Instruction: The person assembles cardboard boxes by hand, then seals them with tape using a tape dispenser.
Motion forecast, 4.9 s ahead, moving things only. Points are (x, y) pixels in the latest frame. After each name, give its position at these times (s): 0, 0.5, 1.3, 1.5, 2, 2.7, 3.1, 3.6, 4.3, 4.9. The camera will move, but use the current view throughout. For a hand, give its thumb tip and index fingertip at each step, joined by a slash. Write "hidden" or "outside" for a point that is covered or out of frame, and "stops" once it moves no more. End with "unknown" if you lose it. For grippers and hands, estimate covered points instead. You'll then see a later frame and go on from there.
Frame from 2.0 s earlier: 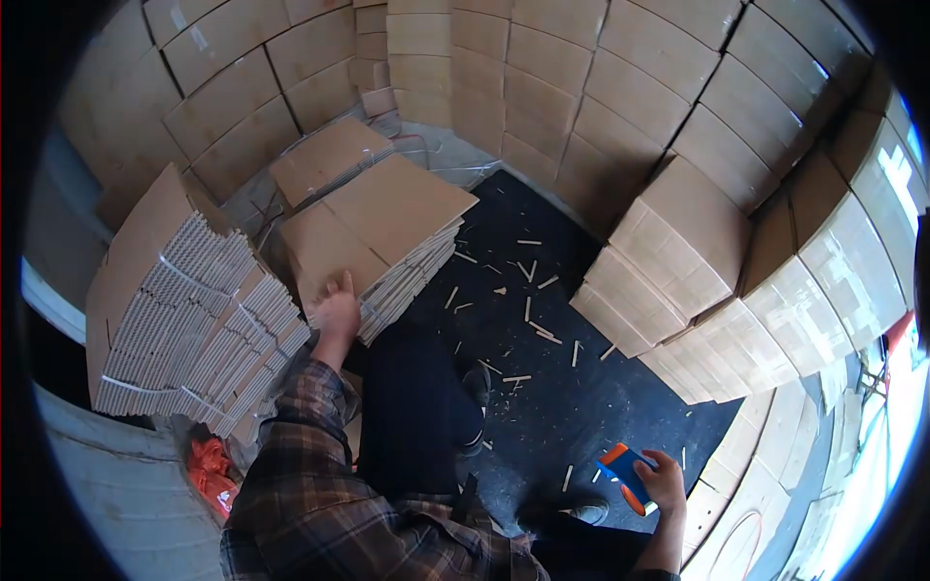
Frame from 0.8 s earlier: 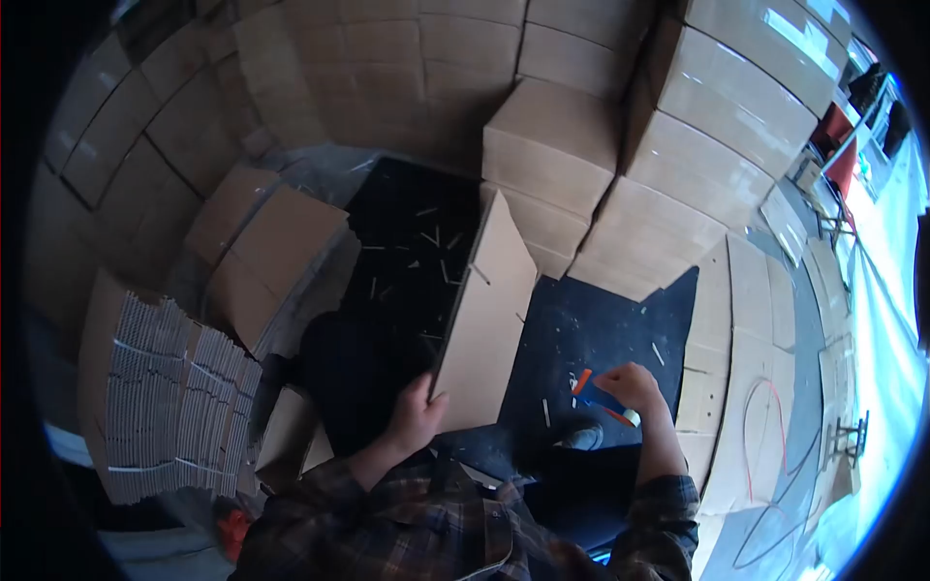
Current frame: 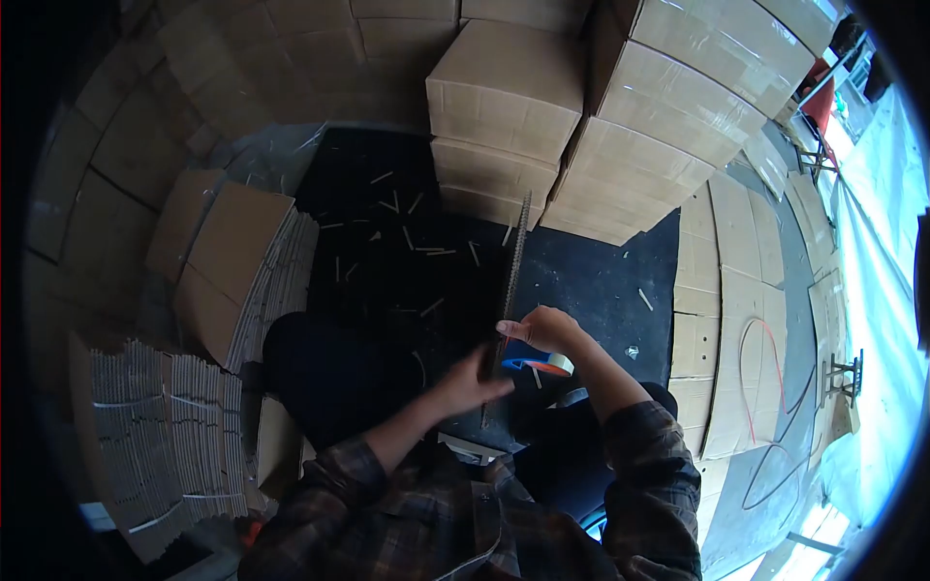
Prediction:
blue and orange tape dispenser: (532, 363) (539, 370) (595, 343) (598, 345) (598, 344) (597, 344) (592, 340) (602, 335) (594, 333) (587, 330)
brown cardboard box: (510, 301) (507, 305) (497, 318) stops
left hand: (508, 381)/(490, 335) (514, 267)/(505, 244) (454, 315)/(449, 277) (487, 340)/(482, 304) (503, 343)/(492, 355) (516, 322)/(509, 285) (545, 273)/(524, 274) (515, 282)/(521, 292) (497, 315)/(483, 280) (497, 315)/(488, 285)
right hand: (496, 325)/(524, 343) (504, 326)/(530, 350) (540, 302)/(552, 320) (543, 302)/(554, 323) (544, 306)/(555, 325) (540, 305)/(550, 324) (531, 311)/(546, 326) (532, 304)/(558, 319) (519, 308)/(539, 316) (515, 310)/(533, 319)

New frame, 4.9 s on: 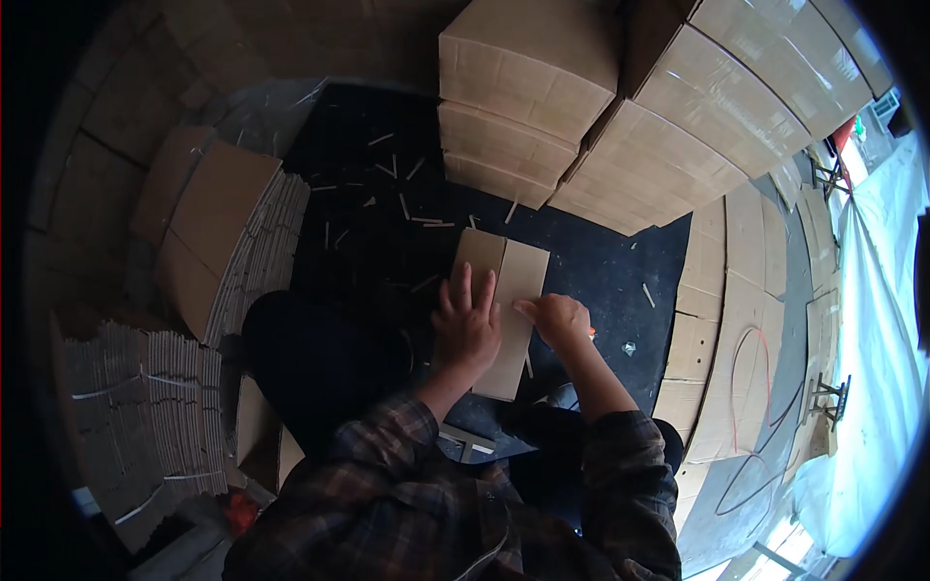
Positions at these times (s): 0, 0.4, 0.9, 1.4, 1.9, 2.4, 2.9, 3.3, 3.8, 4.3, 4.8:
blue and orange tape dispenser: (591, 333) (592, 326) (594, 324) (548, 315) (533, 267) (530, 266) (502, 267) (494, 263) (506, 281) (508, 265) (608, 356)
brown cardboard box: (493, 311) (493, 311) (493, 312) (485, 313) (485, 327) (497, 324) (500, 324) (499, 322) (498, 324) (470, 309) (485, 305)
left hand: (496, 307)/(490, 273) (501, 309)/(495, 279) (507, 313)/(500, 277) (518, 346)/(487, 281) (522, 370)/(518, 311) (538, 378)/(537, 327) (541, 375)/(544, 333) (539, 367)/(542, 333) (536, 367)/(539, 333) (503, 349)/(493, 292) (502, 349)/(496, 299)
right hand: (516, 303)/(534, 312) (515, 303)/(541, 311) (518, 304)/(544, 308) (546, 303)/(559, 307) (567, 261)/(553, 249) (540, 261)/(543, 240) (474, 260)/(499, 240) (467, 255)/(485, 237) (478, 267)/(495, 255) (514, 284)/(507, 258) (620, 391)/(617, 348)

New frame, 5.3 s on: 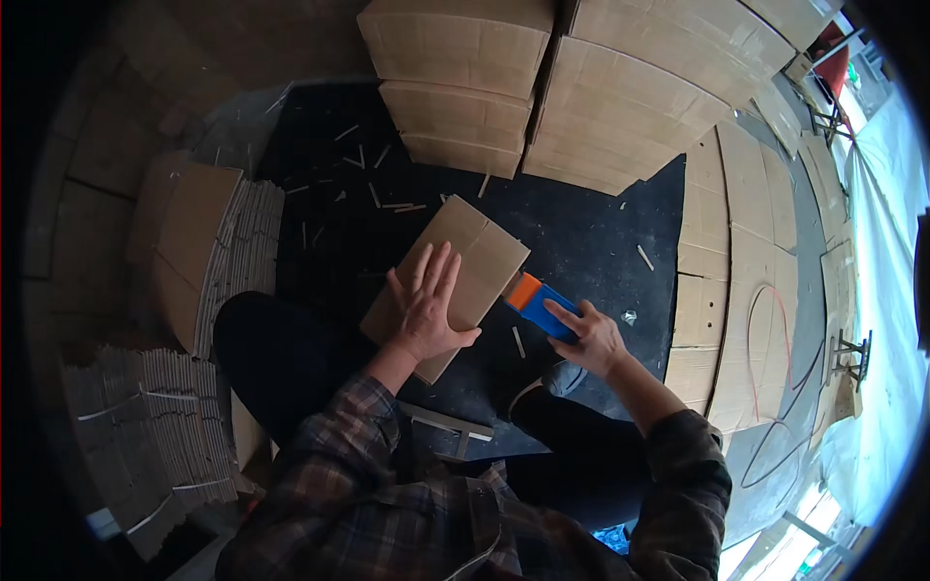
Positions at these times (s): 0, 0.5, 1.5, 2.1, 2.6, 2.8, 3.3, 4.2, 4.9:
blue and orange tape dispenser: (545, 308) (517, 291) (533, 348) (496, 347) (479, 341) (473, 338) (469, 331) (472, 330) (552, 356)
brown cardboard box: (448, 285) (440, 282) (460, 275) (460, 275) (460, 275) (460, 275) (460, 275) (462, 279) (466, 281)
left hand: (471, 330)/(459, 255) (465, 324)/(453, 252) (440, 289)/(466, 291) (449, 305)/(464, 310) (377, 280)/(381, 283) (378, 282)/(381, 285) (399, 288)/(401, 287) (413, 304)/(404, 284) (446, 350)/(418, 268)
right hand: (556, 343)/(548, 300) (524, 301)/(515, 281) (546, 382)/(564, 335) (508, 352)/(526, 344) (487, 333)/(503, 337) (478, 334)/(499, 335) (469, 327)/(498, 327) (469, 321)/(500, 326) (560, 362)/(575, 354)

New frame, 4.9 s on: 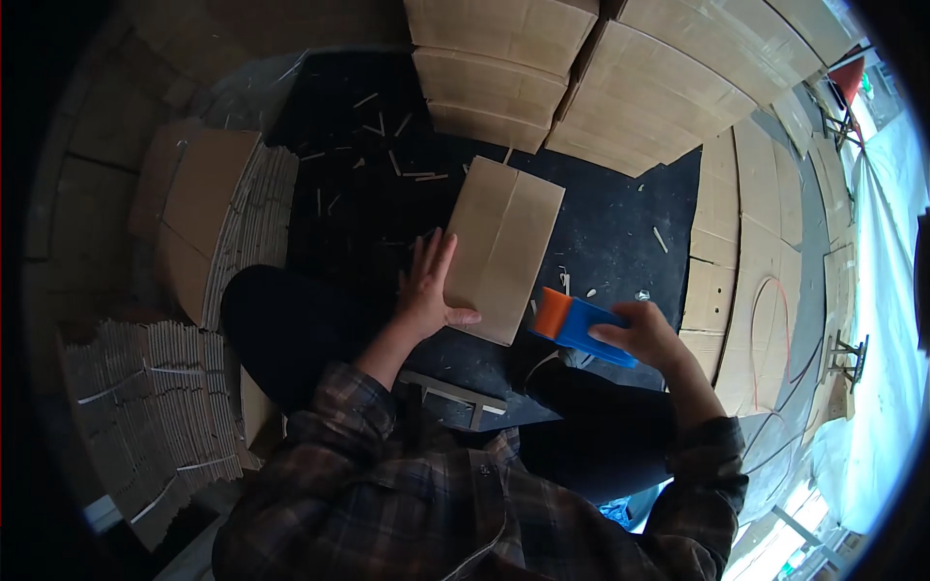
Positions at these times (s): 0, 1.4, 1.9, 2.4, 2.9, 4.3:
blue and orange tape dispenser: (584, 327) (571, 307) (592, 224) (563, 148) (614, 265) (530, 272)
left hand: (475, 319)/(452, 234) (446, 266)/(454, 263) (476, 187)/(489, 194) (415, 310)/(430, 329) (443, 225)/(439, 220) (456, 237)/(482, 247)
right hand: (594, 333)/(605, 326) (532, 288)/(533, 292) (561, 217)/(560, 224) (552, 164)/(568, 162) (604, 283)/(623, 284) (543, 269)/(555, 271)

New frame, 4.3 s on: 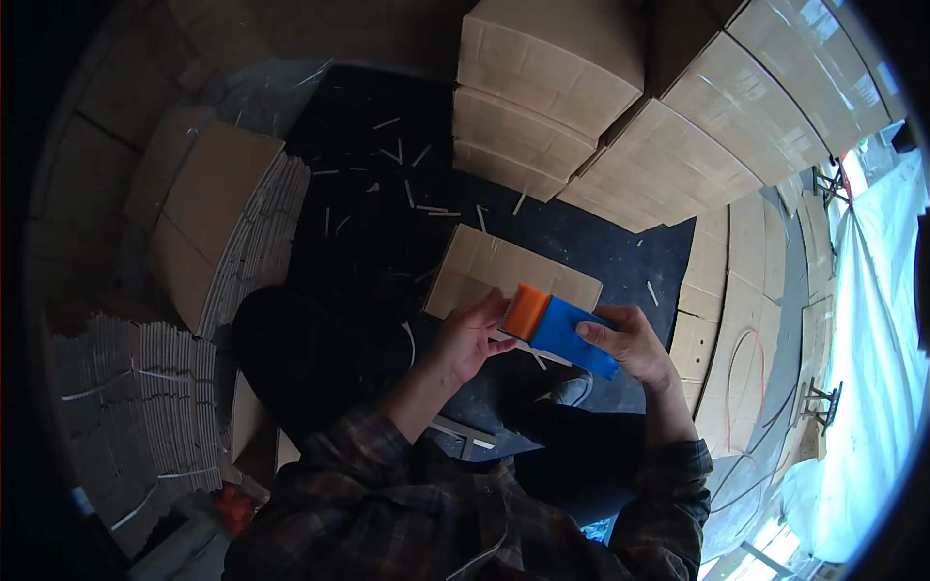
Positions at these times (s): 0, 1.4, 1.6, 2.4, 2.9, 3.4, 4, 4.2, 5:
blue and orange tape dispenser: (559, 330) (514, 290) (513, 291) (516, 292) (560, 313) (622, 338) (632, 339) (662, 352) (621, 327)
brown cardboard box: (509, 285) (509, 285) (509, 285) (501, 291) (517, 296) (527, 299) stops
left hand: (491, 289)/(512, 300) (411, 242)/(411, 248) (432, 255)/(431, 258) (424, 259)/(443, 267) (481, 330)/(471, 258) (485, 329)/(473, 257) (583, 360)/(587, 301) unknown
right hand: (576, 329)/(578, 329) (515, 289)/(540, 293) (512, 289)/(539, 294) (512, 285)/(541, 295) (563, 310)/(584, 312) (630, 341)/(639, 338) (640, 339)/(645, 337) (667, 353)/(669, 353) (613, 315)/(628, 315)

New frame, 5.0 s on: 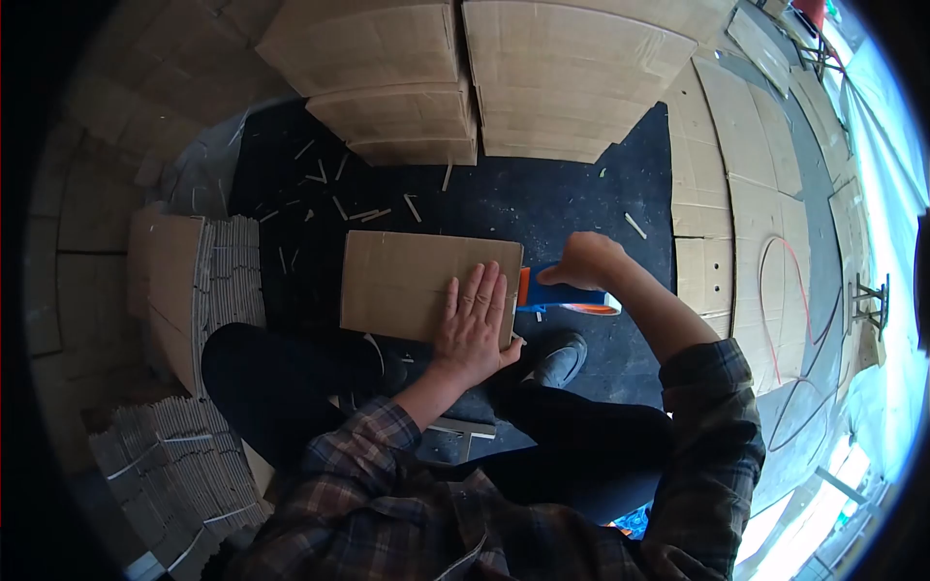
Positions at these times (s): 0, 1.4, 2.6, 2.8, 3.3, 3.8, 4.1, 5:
blue and orange tape dispenser: (561, 292) (526, 372) (413, 35) (442, 105) (489, 345) (498, 336) (499, 334) (537, 342)
brown cardboard box: (432, 288) (426, 291) outside outside outside stops
flattened brown cardboard box: (174, 298) (174, 298) (174, 298) (174, 298) (174, 298) (178, 293) (174, 299) (191, 261)
left hand: (517, 341)/(499, 274) (389, 297)/(344, 256) (213, 22)/(190, 7) (262, 22)/(224, 11) (250, 122)/(220, 92) (212, 367)/(180, 361) (208, 367)/(183, 358) (211, 447)/(206, 434)
right hand: (541, 282)/(571, 273) (499, 340)/(514, 319) outside (414, 57)/outside (499, 318)/(501, 302) (503, 308)/(512, 292) (497, 306)/(510, 283) (533, 324)/(535, 312)

